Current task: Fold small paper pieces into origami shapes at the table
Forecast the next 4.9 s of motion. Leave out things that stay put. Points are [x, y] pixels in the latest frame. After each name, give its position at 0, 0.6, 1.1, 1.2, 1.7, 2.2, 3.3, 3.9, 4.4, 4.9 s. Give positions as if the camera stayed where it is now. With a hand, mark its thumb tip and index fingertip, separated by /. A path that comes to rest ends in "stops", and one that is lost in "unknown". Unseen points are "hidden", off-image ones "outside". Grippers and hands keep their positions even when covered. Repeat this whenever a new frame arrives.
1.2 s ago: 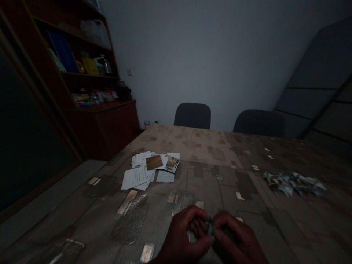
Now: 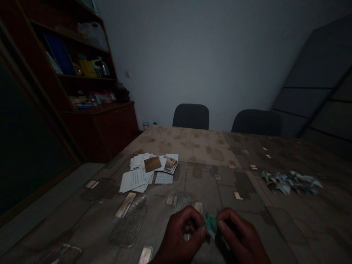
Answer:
left hand: [207, 230]/[201, 234] [205, 231]/[207, 234] [206, 221]/[202, 229] [206, 225]/[204, 232] [203, 224]/[206, 233] [206, 217]/[201, 226] [208, 217]/[202, 228] [208, 214]/[203, 227] [206, 214]/[201, 226] [207, 213]/[204, 230]
right hand: [218, 222]/[218, 235] [216, 230]/[213, 238] [213, 230]/[212, 228] [213, 230]/[211, 226] [217, 227]/[211, 223] [215, 230]/[206, 219] [216, 230]/[206, 218] [220, 233]/[206, 216] [216, 230]/[206, 217] [217, 232]/[211, 235]

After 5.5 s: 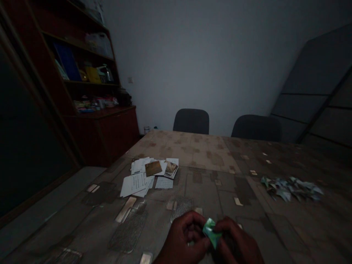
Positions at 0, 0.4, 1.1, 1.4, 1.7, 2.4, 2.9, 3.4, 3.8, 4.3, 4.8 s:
small green origami paper: [211, 232] [209, 233] [206, 232] [205, 231] [204, 229] [200, 229] [202, 230] [208, 235] [212, 236] [213, 242] [214, 248]
left hand: [209, 243]/[204, 234] [205, 246]/[205, 227] [204, 238]/[205, 231] [203, 238]/[206, 230] [206, 232]/[207, 224] [203, 233]/[204, 229] [209, 227]/[204, 229] [205, 223]/[206, 224] [211, 240]/[207, 230] [214, 241]/[207, 235] [215, 248]/[207, 237]

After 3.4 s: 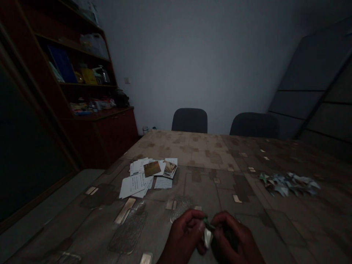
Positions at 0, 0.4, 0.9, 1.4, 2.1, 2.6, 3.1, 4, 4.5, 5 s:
small green origami paper: [207, 232] [211, 234] [213, 239] [214, 245] [212, 245] [211, 242] [209, 235] [206, 234] [206, 236] [205, 239]
left hand: [204, 222]/[206, 222] [211, 238]/[207, 228] [214, 238]/[207, 233] [215, 245]/[207, 235] [217, 242]/[209, 233] [210, 244]/[208, 232] [201, 242]/[208, 229] [200, 240]/[208, 230] [204, 240]/[210, 233] [209, 228]/[207, 231]
right hand: [214, 230]/[213, 234] [216, 230]/[212, 234] [215, 233]/[213, 237] [215, 230]/[211, 234] [215, 230]/[215, 237] [217, 233]/[214, 236] [217, 239]/[210, 232] [212, 236]/[208, 237] [213, 237]/[207, 236] [211, 228]/[210, 234]

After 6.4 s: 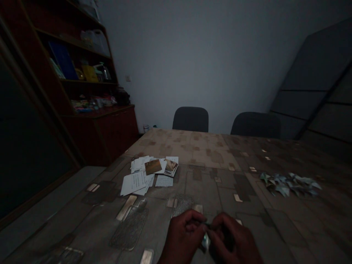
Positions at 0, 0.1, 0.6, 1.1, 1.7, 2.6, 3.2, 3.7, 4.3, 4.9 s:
small green origami paper: [206, 237] [208, 239] [205, 239] [205, 239] [206, 242] [205, 245] [209, 244] [202, 237] [203, 232] [203, 233]
left hand: [205, 229]/[206, 225] [205, 230]/[206, 227] [212, 226]/[205, 228] [210, 223]/[204, 230] [212, 227]/[210, 231] [214, 236]/[220, 249] [210, 237]/[218, 240] [205, 246]/[217, 236] [202, 244]/[204, 229] [201, 245]/[206, 235]
right hand: [210, 230]/[215, 237] [211, 229]/[216, 239] [211, 229]/[213, 232] [211, 225]/[214, 233] [209, 231]/[212, 236] [211, 238]/[210, 237] [213, 232]/[212, 237] [213, 236]/[211, 240] [213, 236]/[214, 246] [211, 237]/[216, 249]

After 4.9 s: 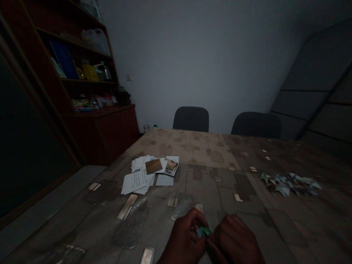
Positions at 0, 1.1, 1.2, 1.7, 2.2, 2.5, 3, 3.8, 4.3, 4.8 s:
small green origami paper: [203, 232] [206, 230] [206, 229] [203, 227] [203, 226] [204, 225] [207, 228] [205, 229] [210, 232] [208, 229]
left hand: [201, 244]/[206, 234] [203, 241]/[206, 217] [203, 241]/[206, 217] [202, 239]/[206, 212] [201, 235]/[205, 211] [202, 236]/[204, 207] [209, 228]/[204, 209] [204, 220]/[198, 208] [206, 235]/[209, 238] [204, 230]/[204, 235]
right hand: [212, 236]/[216, 249] [215, 232]/[210, 234] [214, 233]/[209, 234] [211, 228]/[209, 234] [211, 228]/[210, 234] [212, 225]/[212, 234] [212, 224]/[213, 232] [210, 226]/[214, 230] [216, 234]/[216, 237] [215, 230]/[214, 235]

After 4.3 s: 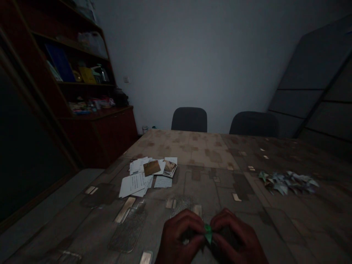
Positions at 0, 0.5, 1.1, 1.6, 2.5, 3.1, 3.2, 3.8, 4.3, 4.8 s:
small green origami paper: [208, 232] [207, 230] [211, 237] [207, 237] [206, 234] [209, 238] [210, 238] [206, 232] [205, 246] [206, 246]
left hand: [204, 237]/[207, 239] [202, 231]/[203, 237] [209, 238]/[208, 243] [205, 233]/[198, 224] [208, 235]/[203, 241] [207, 244]/[205, 252] [209, 245]/[206, 253] [207, 233]/[202, 241] [208, 229]/[201, 239] [210, 229]/[200, 237]
right hand: [215, 235]/[214, 238] [213, 231]/[213, 235] [216, 236]/[215, 245] [212, 229]/[214, 233] [210, 228]/[211, 228] [212, 228]/[215, 240] [212, 226]/[216, 239] [210, 229]/[213, 239] [207, 237]/[213, 248] [207, 234]/[213, 245]

